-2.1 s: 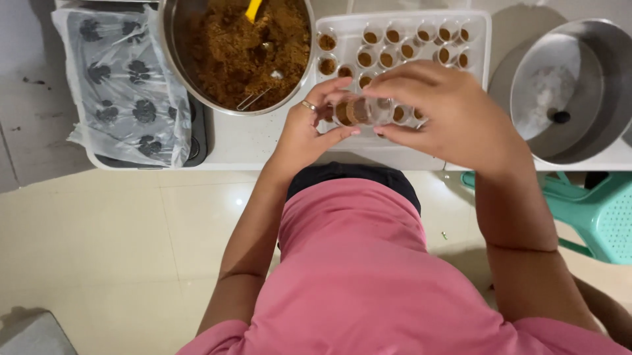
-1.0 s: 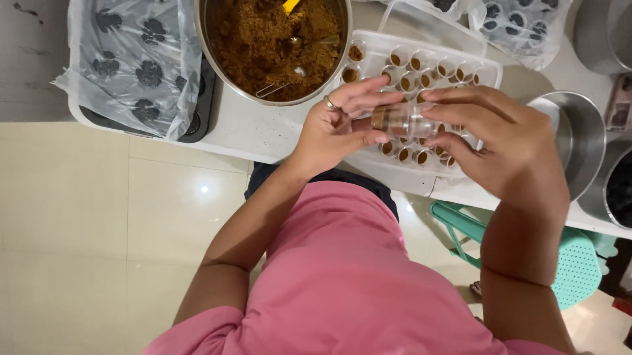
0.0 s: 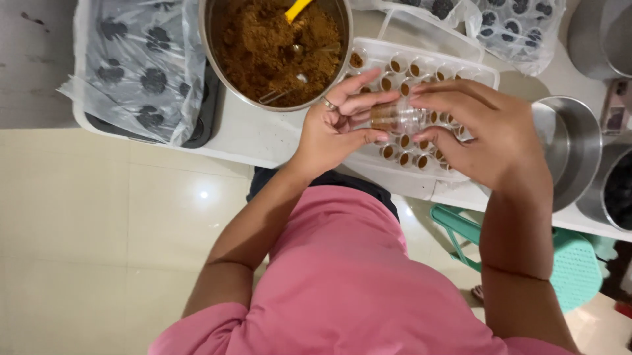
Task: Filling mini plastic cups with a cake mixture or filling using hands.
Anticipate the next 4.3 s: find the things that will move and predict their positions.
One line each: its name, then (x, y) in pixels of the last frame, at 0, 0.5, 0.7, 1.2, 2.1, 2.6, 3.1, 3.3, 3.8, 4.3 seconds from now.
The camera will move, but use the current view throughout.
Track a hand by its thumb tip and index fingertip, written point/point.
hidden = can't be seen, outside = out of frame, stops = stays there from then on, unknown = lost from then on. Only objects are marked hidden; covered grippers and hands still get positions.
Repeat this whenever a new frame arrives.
mini clear plastic cup with brown filling: (385, 117) (355, 101) (357, 99) (345, 106) (379, 126) (377, 123) (380, 133) (378, 134) (377, 126) (380, 107)
mini clear plastic cup with brown filling: (413, 118) (368, 100) (370, 97) (403, 102) (418, 128) (409, 127) (413, 131) (407, 132) (408, 126) (438, 103)
left hand: (381, 136)/(378, 77) (385, 118)/(378, 86) (382, 115)/(378, 81) (374, 123)/(361, 98) (382, 144)/(388, 108) (386, 143)/(392, 98) (393, 148)/(396, 111) (402, 147)/(392, 124) (403, 142)/(396, 122) (392, 129)/(396, 103)
right hand: (421, 129)/(416, 100) (382, 117)/(361, 86) (381, 115)/(362, 87) (412, 134)/(404, 90) (415, 150)/(418, 111) (404, 155)/(413, 111) (408, 154)/(411, 111) (406, 153)/(402, 115) (409, 141)/(397, 106) (442, 124)/(439, 86)

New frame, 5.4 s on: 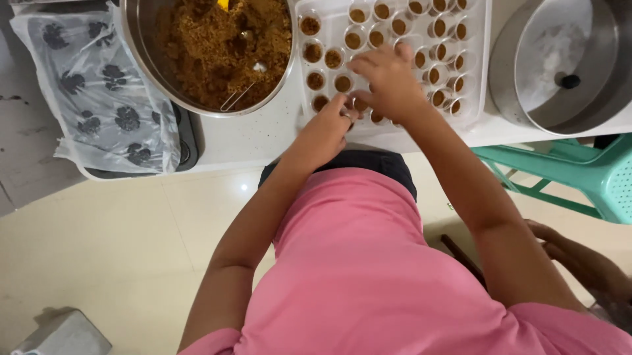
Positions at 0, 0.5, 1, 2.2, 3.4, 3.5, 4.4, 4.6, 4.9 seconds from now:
mini clear plastic cup with brown filling: (351, 106) (361, 98) (361, 98) hidden hidden hidden hidden hidden hidden
mini clear plastic cup with brown crumbs: (320, 103) (320, 103) (320, 103) (317, 110) (318, 115) (321, 113) (302, 115) (307, 112) (294, 114)
mini clear plastic cup with pressed brown filling: hidden hidden hidden (326, 70) (329, 71) (335, 69) (308, 120) (297, 121) (281, 123)
left hand: (346, 130)/(355, 112) (348, 130)/(362, 127) (350, 131)/(361, 130) (320, 125)/(311, 90) (312, 126)/(314, 108) (317, 130)/(316, 107) (331, 128)/(317, 106) (334, 123)/(316, 98) (316, 128)/(308, 88)
right hand: (357, 99)/(351, 70) (420, 111)/(434, 91) (421, 120)/(440, 99) (327, 83)/(337, 60) (335, 79)/(339, 58) (339, 87)/(340, 54) (319, 146)/(297, 107) (314, 139)/(282, 104) (318, 137)/(282, 98)

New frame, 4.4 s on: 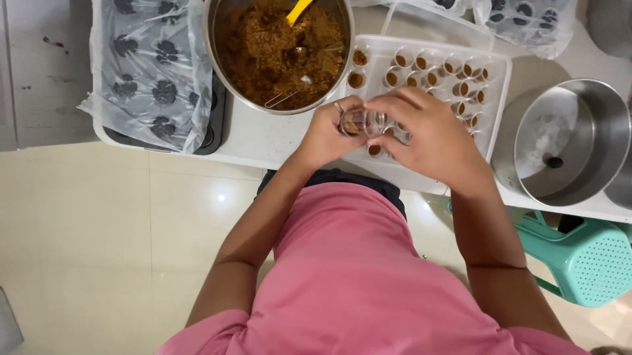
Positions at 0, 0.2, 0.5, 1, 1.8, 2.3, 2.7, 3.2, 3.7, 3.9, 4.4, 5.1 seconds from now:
mini clear plastic cup with brown crumbs: (351, 122) (357, 120) (348, 118) (358, 124) (348, 95) (354, 99) (366, 97) (373, 113) hidden hidden hidden (447, 161)
mini clear plastic cup with pressed brown filling: (371, 121) (364, 119) (357, 115) (363, 124) (356, 91) (362, 93) (391, 92) (411, 114) hidden hidden hidden hidden
left hand: (375, 138)/(368, 117) (381, 133)/(371, 109) (367, 133)/(369, 98) (381, 144)/(379, 107) (372, 105)/(363, 75) (372, 110)/(367, 76) (387, 118)/(389, 86) (410, 122)/(405, 106) (401, 141)/(406, 126) (402, 143)/(416, 123) (434, 161)/(437, 140) (454, 185)/(471, 164)
right hand: (372, 146)/(367, 108) (371, 139)/(357, 102) (382, 135)/(368, 94) (377, 142)/(352, 106) (371, 110)/(347, 73) (378, 111)/(358, 70) (407, 110)/(387, 70) (407, 120)/(414, 103) (449, 150)/(455, 140) (450, 160)/(457, 146) (453, 165)/(462, 156) (471, 192)/(489, 172)

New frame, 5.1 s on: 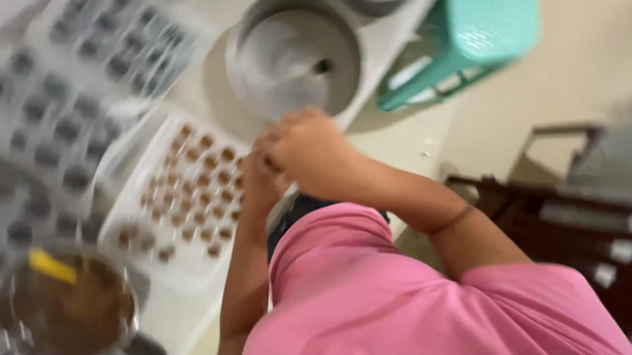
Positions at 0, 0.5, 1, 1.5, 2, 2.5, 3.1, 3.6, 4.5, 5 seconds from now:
mini clear plastic cup with brown crumbs: (271, 163) (237, 154) (225, 174) (234, 185) (224, 185) (222, 189) (198, 273) (159, 331) (180, 276) (182, 269)
mini clear plastic cup with pressed brown filling: hidden (212, 164) (202, 191) (212, 182) (200, 193) (204, 204) (159, 300) (189, 273) (175, 270) (153, 303)
left hand: (297, 163)/(280, 143) (258, 154)/(224, 137) (244, 161)/(218, 157) (262, 183)/(234, 156) (245, 179)/(215, 169) (231, 178)/(202, 183) (229, 263)/(190, 261) (195, 321)/(146, 318) (226, 290)/(152, 266) (205, 273)/(167, 258)
right hand: (285, 182)/(270, 161) (233, 178)/(192, 153) (224, 194)/(180, 187) (236, 175)/(179, 166) (230, 194)/(173, 192) (222, 210)/(193, 203) (182, 295)/(126, 289) (212, 283)/(158, 264) (202, 289)/(154, 253) (182, 303)/(131, 309)

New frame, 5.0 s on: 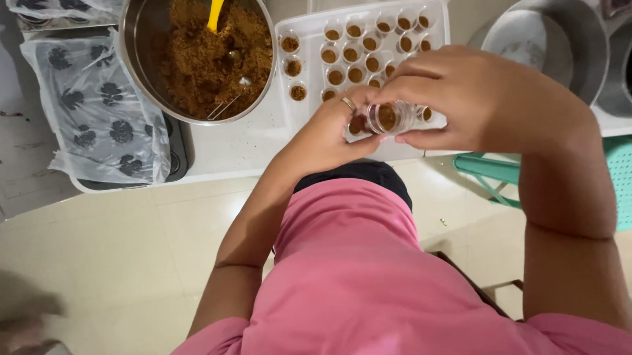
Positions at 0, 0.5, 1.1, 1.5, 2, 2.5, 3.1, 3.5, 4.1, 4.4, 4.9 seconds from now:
mini clear plastic cup with brown crumbs: (377, 118) (383, 120) (382, 121) (387, 126) (379, 113) (353, 93) (364, 100) (358, 95) (361, 108) stops
mini clear plastic cup with pressed brown filling: (392, 116) (404, 116) (396, 119) (388, 124) (397, 105) (356, 91) (368, 98) (366, 93) (372, 101) (373, 102) (373, 107)
left hand: (380, 140)/(388, 99) (405, 135)/(397, 110) (410, 138)/(398, 109) (407, 141)/(397, 124) (391, 134)/(393, 93) (376, 101)/(357, 69) (387, 121)/(378, 85) (377, 102)/(361, 77) (391, 126)/(389, 80) (384, 124)/(375, 96) (391, 124)/(383, 93)
right hand: (401, 141)/(376, 101) (415, 136)/(392, 99) (406, 136)/(383, 105) (396, 142)/(371, 112) (414, 127)/(378, 91) (369, 106)/(346, 73) (385, 117)/(355, 88) (375, 109)/(356, 72) (389, 119)/(348, 86) (396, 113)/(359, 87) (407, 107)/(367, 96)

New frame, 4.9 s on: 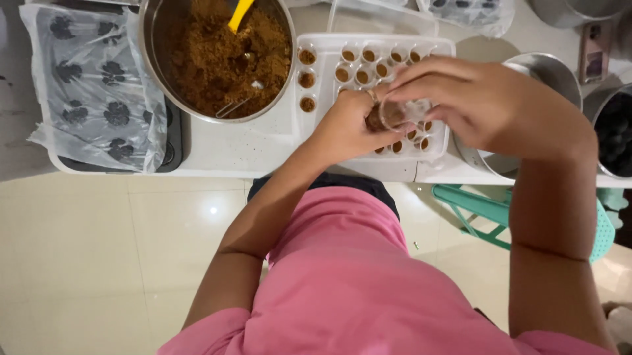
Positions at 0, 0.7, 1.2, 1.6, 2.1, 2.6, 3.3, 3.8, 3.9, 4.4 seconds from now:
mini clear plastic cup with brown crumbs: (382, 117) (387, 120) (387, 118) (388, 123) (387, 121) (372, 111) (378, 110) (372, 100) (377, 103) (373, 109)
mini clear plastic cup with pressed brown filling: (401, 112) (404, 117) (403, 113) (403, 118) (400, 116) (390, 95) (393, 106) (387, 97) (392, 97) (407, 108)
left hand: (410, 132)/(405, 101) (402, 139)/(393, 116) (404, 133)/(390, 112) (405, 139)/(401, 110) (402, 136)/(401, 106) (392, 122)/(392, 87) (399, 125)/(401, 103) (389, 97)/(380, 81) (393, 107)/(384, 81) (401, 128)/(396, 101)
right hand: (433, 117)/(398, 101) (441, 113)/(408, 108) (446, 112)/(409, 105) (421, 129)/(392, 103) (415, 130)/(386, 103) (406, 107)/(382, 70) (426, 115)/(390, 93) (397, 112)/(390, 79) (401, 112)/(391, 75) (414, 128)/(398, 88)

